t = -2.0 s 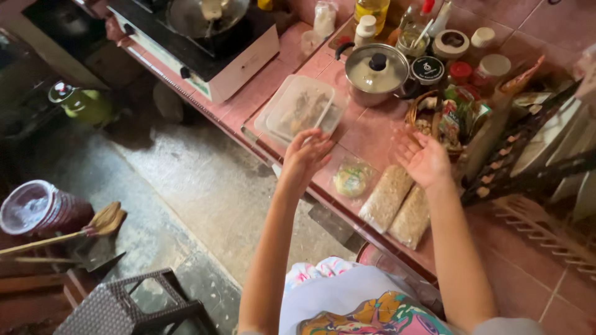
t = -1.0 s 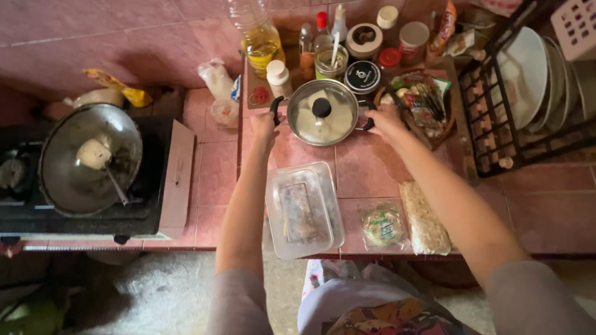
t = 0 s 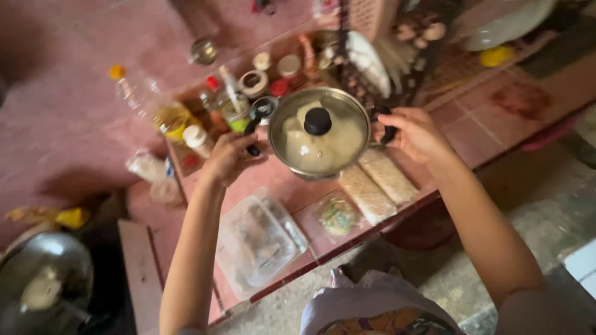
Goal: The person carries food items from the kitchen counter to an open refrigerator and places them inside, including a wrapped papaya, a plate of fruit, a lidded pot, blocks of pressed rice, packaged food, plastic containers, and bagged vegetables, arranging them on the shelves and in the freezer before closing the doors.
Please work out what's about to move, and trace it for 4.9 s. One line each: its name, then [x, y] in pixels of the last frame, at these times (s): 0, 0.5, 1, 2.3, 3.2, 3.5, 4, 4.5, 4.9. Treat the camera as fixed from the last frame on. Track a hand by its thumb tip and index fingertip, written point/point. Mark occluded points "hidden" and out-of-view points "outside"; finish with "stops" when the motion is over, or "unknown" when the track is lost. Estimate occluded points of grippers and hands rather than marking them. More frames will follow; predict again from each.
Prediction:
steel pot with glass lid and black handles: [319, 131] [498, 156] outside outside outside outside outside outside outside
left hand: [251, 134]/[258, 137] [461, 129]/[466, 128] outside outside outside outside outside outside outside
right hand: [383, 116]/[384, 120] outside outside outside outside outside outside outside outside

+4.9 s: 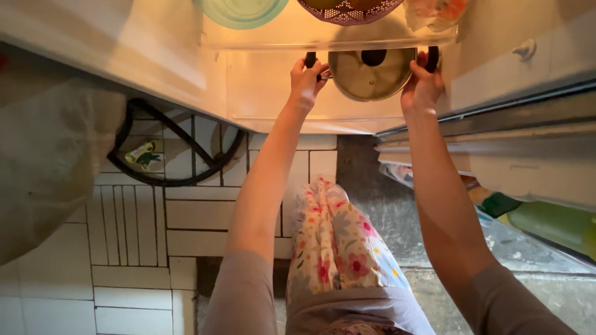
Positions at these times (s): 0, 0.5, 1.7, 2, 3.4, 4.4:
steel pot with glass lid and black handles: [372, 67] [372, 65] [390, 95] stops
left hand: [318, 60]/[316, 59] [326, 64]/[317, 59] [384, 265]/[398, 255] outside outside outside
right hand: [414, 64]/[429, 51] [405, 66]/[411, 57] outside/[582, 279] outside outside outside

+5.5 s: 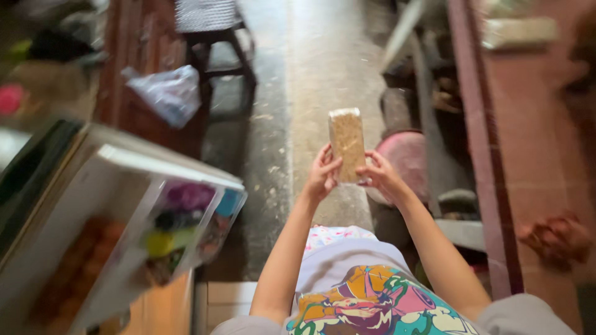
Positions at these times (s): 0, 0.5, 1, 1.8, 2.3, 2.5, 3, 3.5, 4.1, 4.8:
plastic-wrapped beige block of pressed rice: [346, 145] [216, 275] outside outside outside outside outside stops
left hand: [340, 160]/[336, 140] [225, 287]/[213, 270] outside outside outside outside outside outside [186, 244]/[202, 227] [392, 98]/[398, 98]
right hand: [361, 168]/[360, 156] [247, 276]/[239, 263] outside outside outside outside outside/[82, 330] [162, 271]/[164, 261] [356, 191]/[349, 180] [506, 95]/[504, 91]

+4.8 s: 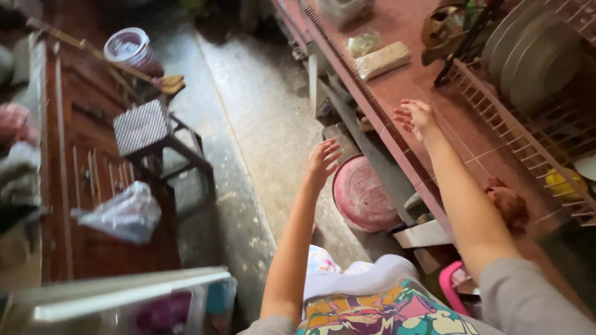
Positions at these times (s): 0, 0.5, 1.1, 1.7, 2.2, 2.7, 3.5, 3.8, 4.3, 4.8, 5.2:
plastic-wrapped beige block of pressed rice: [383, 61] [383, 61] [366, 79] [345, 94] [312, 142] [271, 234] outside outside outside outside outside
left hand: [327, 145]/[333, 142] [351, 85]/[348, 85] [357, 87]/[348, 89] [333, 105]/[332, 104] [308, 169]/[300, 161] [281, 278]/[268, 272] outside outside outside outside outside
right hand: [406, 106]/[404, 103] [381, 71]/[400, 68] [373, 78]/[395, 73] [357, 77]/[371, 63] [320, 129]/[321, 114] [279, 256]/[271, 221] outside outside outside outside outside

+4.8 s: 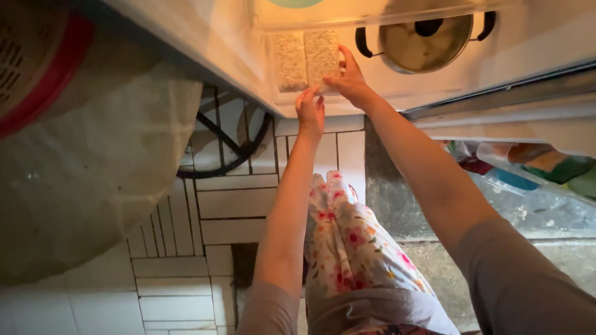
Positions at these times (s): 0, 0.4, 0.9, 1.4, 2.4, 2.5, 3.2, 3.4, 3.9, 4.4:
plastic-wrapped beige block of pressed rice: [322, 60] [333, 87] stops
left hand: [314, 87]/[310, 87] [303, 93]/[302, 92] [309, 145]/[319, 141] [462, 214]/[474, 214] outside outside outside outside outside outside
right hand: [325, 77]/[338, 44] [325, 80]/[344, 52] [363, 171]/[359, 159] outside outside outside outside outside outside outside

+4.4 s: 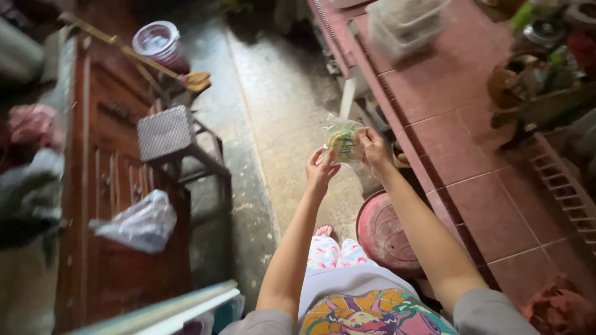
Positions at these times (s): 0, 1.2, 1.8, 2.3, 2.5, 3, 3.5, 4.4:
small clear food packet with green print: [344, 141] outside outside outside outside outside outside outside
left hand: [330, 152]/[327, 148] outside outside outside outside outside outside outside
right hand: [359, 131]/[357, 132] outside outside outside outside outside outside outside

